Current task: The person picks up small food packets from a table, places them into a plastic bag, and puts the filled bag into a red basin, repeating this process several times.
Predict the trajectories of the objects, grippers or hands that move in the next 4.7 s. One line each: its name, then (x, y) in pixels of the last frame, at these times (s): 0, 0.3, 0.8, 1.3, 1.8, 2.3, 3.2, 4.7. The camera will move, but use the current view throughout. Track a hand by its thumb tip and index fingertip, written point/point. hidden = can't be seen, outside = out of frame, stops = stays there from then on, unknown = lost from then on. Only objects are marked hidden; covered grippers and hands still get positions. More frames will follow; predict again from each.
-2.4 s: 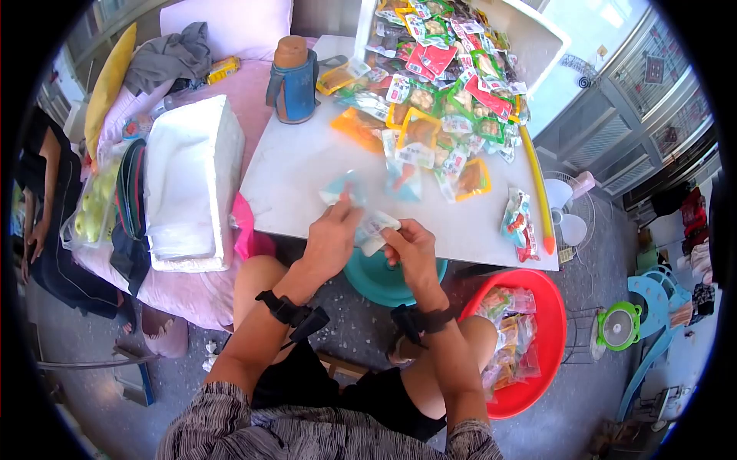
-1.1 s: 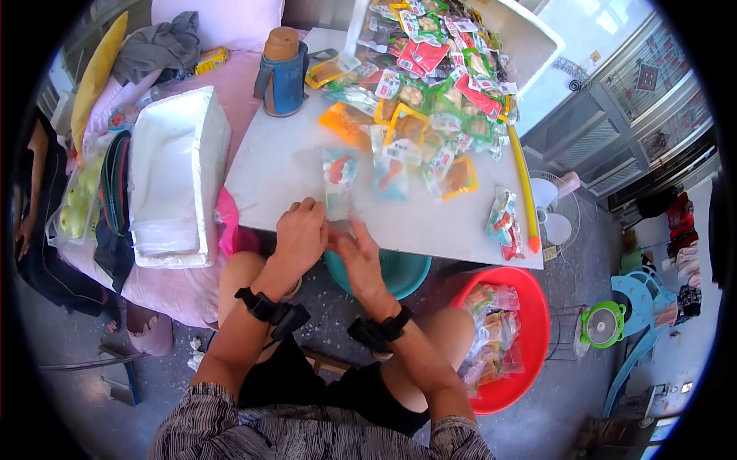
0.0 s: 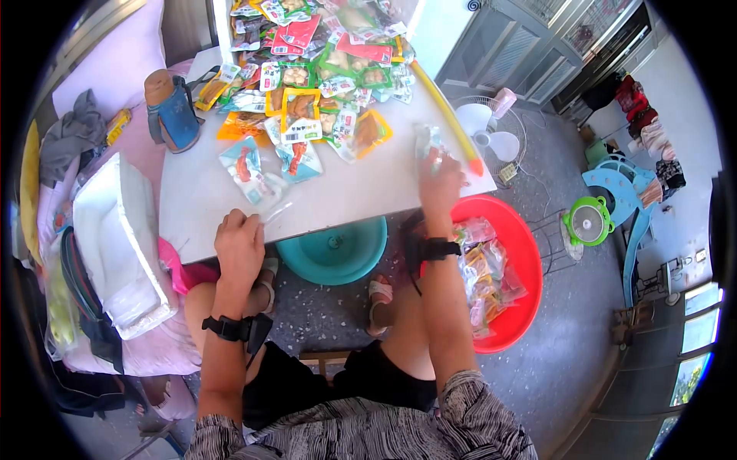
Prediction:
clear plastic bag: (258, 184) (256, 179) (249, 185) (244, 185) (238, 186) stops
light blue snack packet: (430, 149) (434, 145) (358, 200) (284, 214) (204, 192) (193, 192) stops
light blue snack packet: (296, 154) (296, 154) (296, 154) (296, 154) (296, 154) (296, 154) (343, 170) (248, 182)
left hand: (258, 229)/(257, 222) (261, 230)/(257, 223) (263, 225)/(259, 225) (261, 223)/(260, 218) (262, 224)/(262, 216) (256, 223)/(255, 215) (256, 214)/(255, 214) (260, 216)/(259, 205)
right hand: (418, 161)/(432, 163) (429, 163)/(450, 155) (403, 181)/(396, 176) (334, 194)/(325, 192) (278, 207)/(268, 209) (266, 217)/(264, 222) (362, 163)/(356, 157) (277, 200)/(276, 211)

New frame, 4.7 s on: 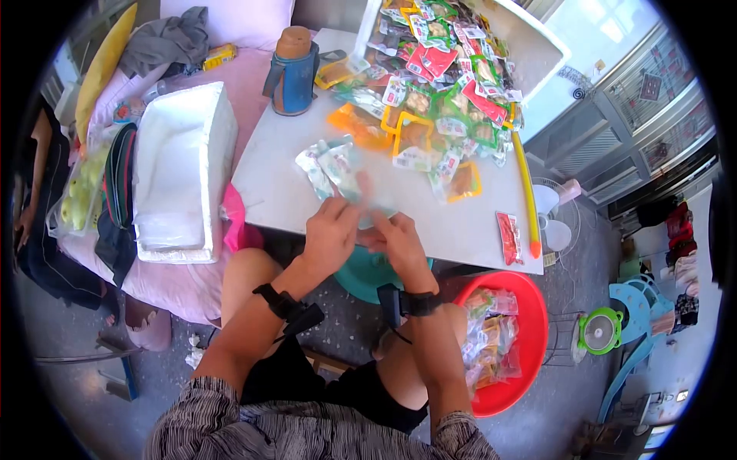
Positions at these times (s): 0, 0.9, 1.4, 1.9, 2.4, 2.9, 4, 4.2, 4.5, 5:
clear plastic bag: (339, 178) (344, 177) (360, 184) (424, 252) (486, 383) (541, 364) hidden hidden hidden hidden
light blue snack packet: (355, 179) (352, 170) (358, 179) (413, 233) (486, 385) (543, 366) hidden hidden hidden hidden
clear plastic bag: hidden hidden hidden hidden hidden hidden (180, 220) (158, 191) (276, 178) (347, 195)
left hand: (354, 216)/(360, 206) (354, 230)/(357, 215) (355, 223)/(356, 222) (403, 301)/(422, 297) (353, 350)/(368, 336) (349, 352)/(366, 336) (164, 206)/(163, 205) (148, 191)/(147, 194) (300, 197)/(300, 196) (373, 223)/(369, 210)
right hand: (375, 210)/(369, 218) (392, 194)/(388, 199) (400, 193)/(386, 206) (420, 258)/(404, 261) (486, 388)/(486, 381) (540, 376)/(535, 374) (441, 292)/(429, 269) (405, 264)/(393, 251) (365, 222)/(352, 226) (387, 210)/(384, 216)

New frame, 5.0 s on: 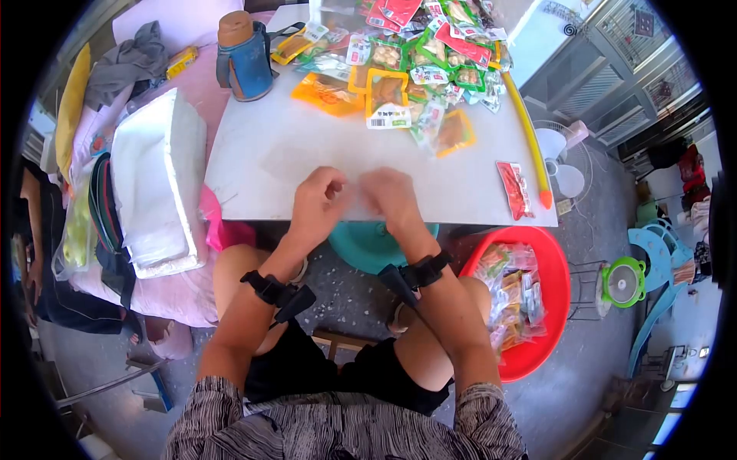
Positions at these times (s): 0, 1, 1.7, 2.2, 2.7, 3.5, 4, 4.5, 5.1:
clear plastic bag: (317, 170) (322, 162) (304, 153) (300, 159) (303, 160) (315, 166) (311, 156) (319, 156) (327, 153)
yellow-edged snack packet: (388, 99) (388, 99) (385, 112) (407, 178) (405, 208) (349, 178) (317, 151) (324, 145) (324, 145)
left hand: (351, 195)/(343, 182) (338, 196)/(346, 179) (329, 199)/(329, 189) (327, 199)/(324, 193) (337, 197)/(330, 186) (329, 200)/(337, 173) (329, 201)/(337, 177) (321, 208)/(327, 182) (313, 211)/(319, 175)
right hand: (363, 178)/(363, 185) (368, 166)/(375, 169) (400, 141)/(396, 135) (431, 181)/(426, 170) (426, 199)/(419, 190) (374, 194)/(371, 194) (363, 192)/(355, 186) (329, 218)/(336, 181) (320, 217)/(326, 168)

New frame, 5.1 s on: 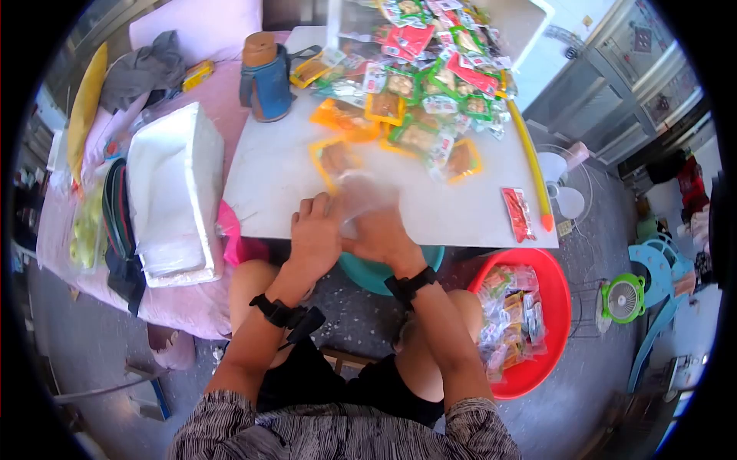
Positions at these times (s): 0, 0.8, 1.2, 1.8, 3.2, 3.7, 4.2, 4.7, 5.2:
clear plastic bag: (346, 178) (340, 179) (342, 180) (338, 181) (330, 184) (339, 183) (329, 181) (325, 179) (318, 178)
yellow-edged snack packet: (458, 161) (457, 173) (456, 202) (412, 241) (321, 181) (313, 179) stops
green snack packet: (420, 138) (420, 138) (420, 138) (420, 138) (420, 138) (420, 138) (420, 138) (450, 160) (465, 174)
left hand: (331, 232)/(337, 199) (333, 229)/(336, 207) (343, 228)/(342, 217) (352, 223)/(355, 215) (352, 228)/(359, 211) (350, 228)/(358, 204) (354, 230)/(355, 209) stops
right hand: (337, 238)/(344, 192) (428, 211)/(442, 204) (459, 221)/(485, 211) (433, 230)/(429, 226) (370, 215)/(360, 217) (450, 202)/(443, 198) (471, 189)/(475, 180) (481, 170)/(479, 168) (375, 147)/(378, 126)

